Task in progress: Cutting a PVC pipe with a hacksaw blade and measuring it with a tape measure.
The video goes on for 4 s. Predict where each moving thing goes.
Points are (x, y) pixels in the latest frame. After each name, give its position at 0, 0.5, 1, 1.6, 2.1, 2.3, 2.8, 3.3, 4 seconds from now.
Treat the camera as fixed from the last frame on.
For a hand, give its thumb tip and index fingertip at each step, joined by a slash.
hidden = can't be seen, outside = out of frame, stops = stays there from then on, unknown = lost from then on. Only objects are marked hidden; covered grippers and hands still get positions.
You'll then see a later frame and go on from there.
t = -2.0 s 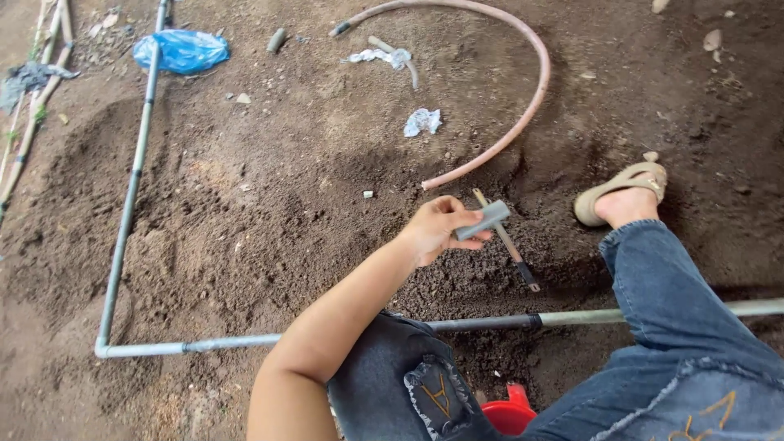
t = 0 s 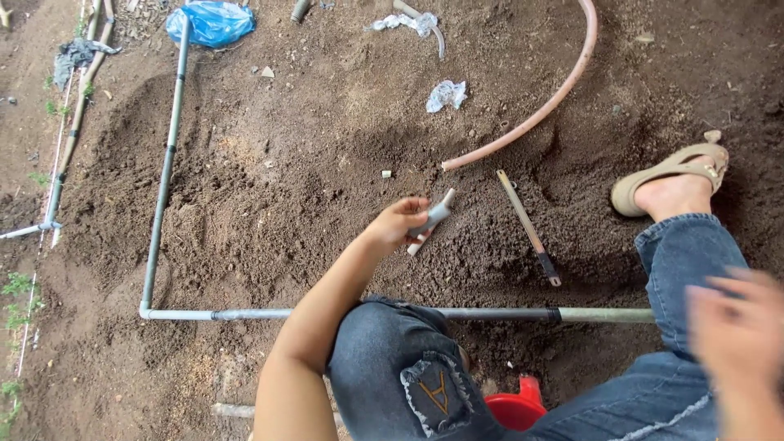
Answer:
short gray PVC pipe piece: (430, 219) (441, 258) (429, 281) stops
hacksaw blade with black grip: (528, 228) (533, 218) (517, 219) (519, 192) (535, 186) (530, 191) (545, 192) (540, 195) (528, 200)
beige tube length: (431, 223) (431, 223) (449, 216) (450, 188) (483, 209) (472, 229) (470, 228) (459, 231) (477, 224)
left hand: (426, 217)/(432, 203) (437, 266)/(434, 255) (445, 244)/(437, 231) (445, 202)/(442, 205) (487, 214)/(483, 219) (484, 217)/(498, 225) (474, 206)/(494, 221) (477, 207)/(497, 220) (470, 223)/(482, 251)
right hand: (699, 289)/(711, 287) (549, 265)/(555, 273) (540, 278)/(532, 287) (539, 269)/(522, 268) (542, 283)/(525, 273) (538, 288)/(521, 279) (547, 290)/(528, 282) (544, 298)/(527, 288) (535, 309)/(521, 294)

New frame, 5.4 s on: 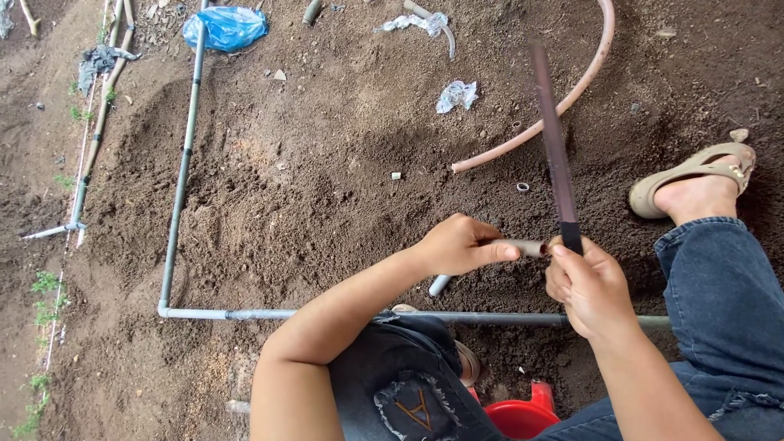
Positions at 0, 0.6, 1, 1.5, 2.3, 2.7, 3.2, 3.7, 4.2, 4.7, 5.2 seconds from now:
hacksaw blade with black grip: (556, 149) (515, 196) (503, 192) (499, 191) (505, 212) (487, 160) (485, 162) (501, 169) (496, 171) (485, 196) (481, 206)
beige tube length: (512, 247) (491, 212) (490, 210) (488, 210) (491, 214) (496, 217) (493, 208) (496, 210) (491, 197) (456, 161) (443, 158)
left hand: (514, 252)/(498, 256) (496, 217)/(477, 231) (495, 217)/(479, 225) (492, 219)/(479, 226) (495, 222)/(487, 220) (493, 226)/(484, 222) (485, 215)/(478, 221) (493, 218)/(475, 222) (480, 201)/(467, 209) (461, 167)/(435, 178) (440, 167)/(422, 176)
right hand: (557, 245)/(547, 250) (541, 291)/(518, 294) (533, 292)/(528, 274) (532, 287)/(534, 278) (530, 274)/(529, 277) (517, 241)/(513, 258) (515, 238)/(506, 250) (515, 245)/(509, 259) (511, 245)/(503, 256) (507, 257)/(499, 258) (502, 274)/(496, 276)

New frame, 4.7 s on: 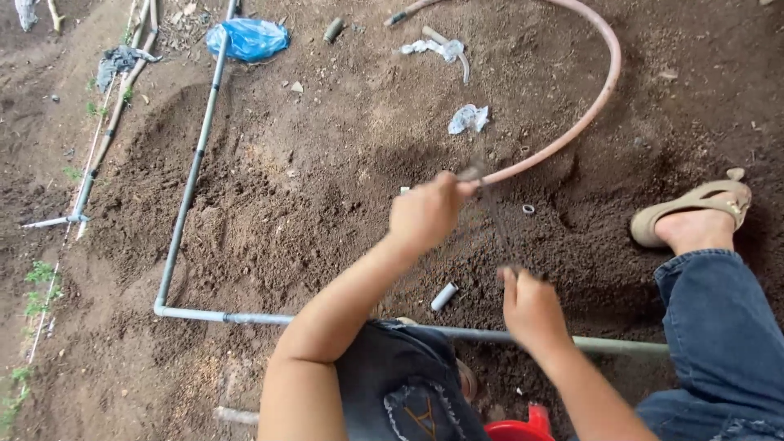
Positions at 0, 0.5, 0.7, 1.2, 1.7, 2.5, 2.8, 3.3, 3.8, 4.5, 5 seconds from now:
hacksaw blade with black grip: (489, 214) (484, 223) (491, 223) (536, 181) (487, 171) (483, 148) (497, 177) (494, 175) (477, 217) (475, 147) (482, 160)
beige tube length: (464, 178) (452, 174) (455, 179) (465, 182) (480, 202) (485, 210) (489, 219) (489, 220) (455, 185) (477, 197) (477, 199)
left hand: (470, 183)/(443, 192) (449, 182)/(431, 190) (456, 187)/(436, 194) (464, 189)/(442, 198) (479, 209)/(460, 215) (484, 216)/(463, 224) (491, 225)/(467, 228) (493, 223)/(471, 232) (449, 188)/(439, 203) (472, 200)/(459, 210) (475, 204)/(459, 214)
right hand: (506, 274)/(498, 275) (501, 290)/(494, 292) (515, 302)/(506, 301) (544, 285)/(541, 279) (519, 254)/(512, 258) (512, 234)/(511, 242) (511, 247)/(516, 257) (511, 248)/(511, 256) (497, 270)/(496, 278) (498, 221)/(499, 230) (502, 234)/(503, 239)

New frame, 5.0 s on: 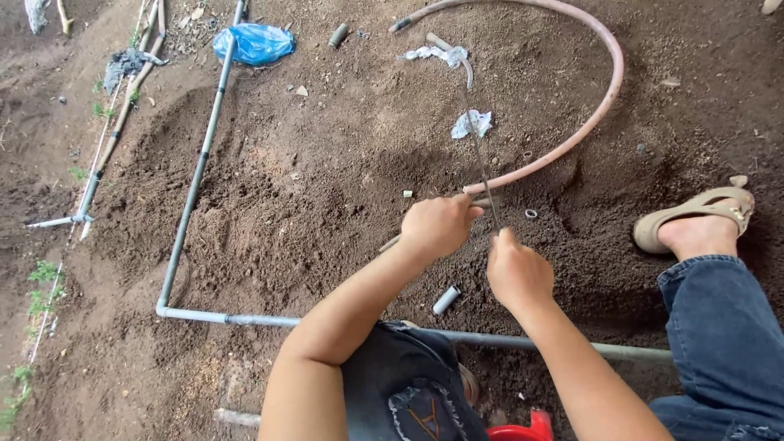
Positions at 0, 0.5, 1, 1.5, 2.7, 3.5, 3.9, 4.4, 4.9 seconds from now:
hacksaw blade with black grip: (481, 165) (491, 164) (476, 211) (474, 220) (480, 209) (488, 211) (478, 224) (484, 225) (497, 238)
beige tube length: (477, 203) (488, 217) (453, 179) (452, 186) (469, 198) (480, 207) (439, 175) (445, 178) (420, 202)
left hand: (475, 208)/(458, 218) (486, 221)/(467, 231) (450, 182)/(438, 196) (446, 192)/(440, 202) (464, 201)/(452, 215) (478, 221)/(454, 224) (440, 178)/(424, 194) (445, 182)/(428, 192) (451, 187)/(434, 190)
right hand: (501, 239)/(502, 244) (504, 236)/(505, 243) (491, 255)/(491, 264) (490, 270)/(496, 275) (498, 249)/(498, 257) (497, 250)/(501, 260) (509, 283)/(509, 288) (515, 285)/(514, 284) (522, 311)/(512, 311)

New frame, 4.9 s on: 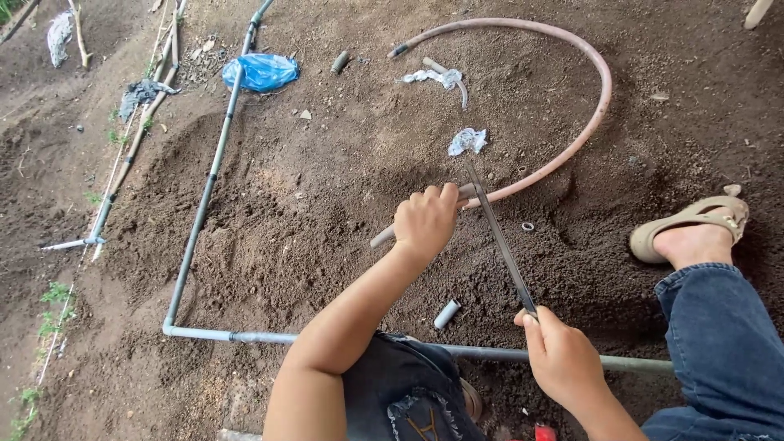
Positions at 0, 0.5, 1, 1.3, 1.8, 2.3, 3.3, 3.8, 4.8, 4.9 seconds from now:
hacksaw blade with black grip: (503, 247) (510, 237) (557, 218) (584, 175) (598, 165) (587, 173) (631, 187) (652, 183) (660, 182) (650, 181)
beige tube length: (426, 213) (423, 220) (462, 242) (521, 260) (538, 266) (533, 265) (505, 318) (533, 279) (544, 280) (544, 279)
left hand: (456, 198)/(440, 201) (452, 215)/(444, 197) (508, 245)/(479, 246) (517, 262)/(514, 259) (527, 266)/(542, 251) (530, 267)/(529, 265) (540, 288)/(535, 273) (549, 285)/(550, 279) (549, 283)/(553, 277) (550, 279)/(551, 275)
right hand: (530, 321)/(520, 322) (535, 323)/(522, 327) (552, 316)/(536, 316) (549, 276)/(544, 270) (561, 269)/(555, 260) (545, 269)/(543, 268) (559, 273)/(556, 271) (564, 278)/(564, 274) (568, 288)/(567, 281) (566, 289)/(564, 281)

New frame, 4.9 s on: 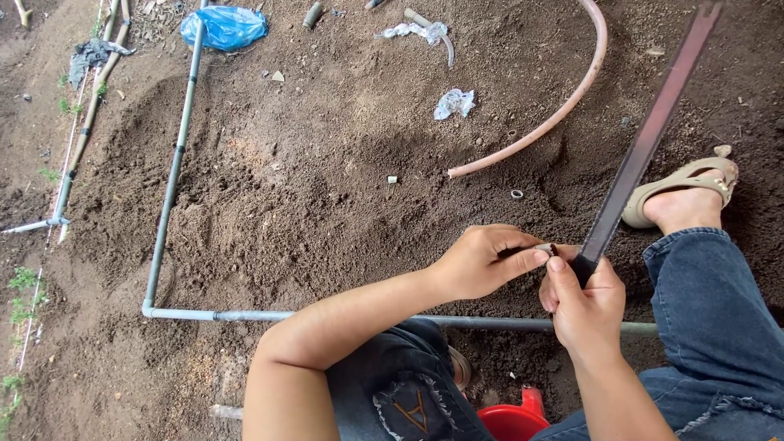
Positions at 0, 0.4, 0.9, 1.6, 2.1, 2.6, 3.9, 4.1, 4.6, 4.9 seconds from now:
hacksaw blade with black grip: (646, 142) (628, 131) (639, 128) (689, 148) (699, 129) (691, 132) (665, 124) (666, 124) (657, 125) (654, 125)
beige tube length: (534, 251) (543, 257) (536, 263) (543, 272) (548, 265) (541, 264) (518, 255) (514, 256) (480, 252) (517, 253)
left hand: (541, 252)/(542, 247) (537, 260)/(549, 254) (537, 275)/(548, 257) (535, 267)/(551, 265) (542, 273)/(550, 265) (540, 272)/(550, 259) (539, 269)/(543, 246) (539, 265)/(550, 245) (531, 255)/(536, 253) (527, 259)/(536, 249)
right hand: (556, 259)/(555, 251) (553, 258)/(550, 250) (559, 257)/(551, 254) (567, 271)/(558, 268) (569, 268)/(559, 263) (570, 263)/(562, 257) (557, 260)/(554, 258) stops

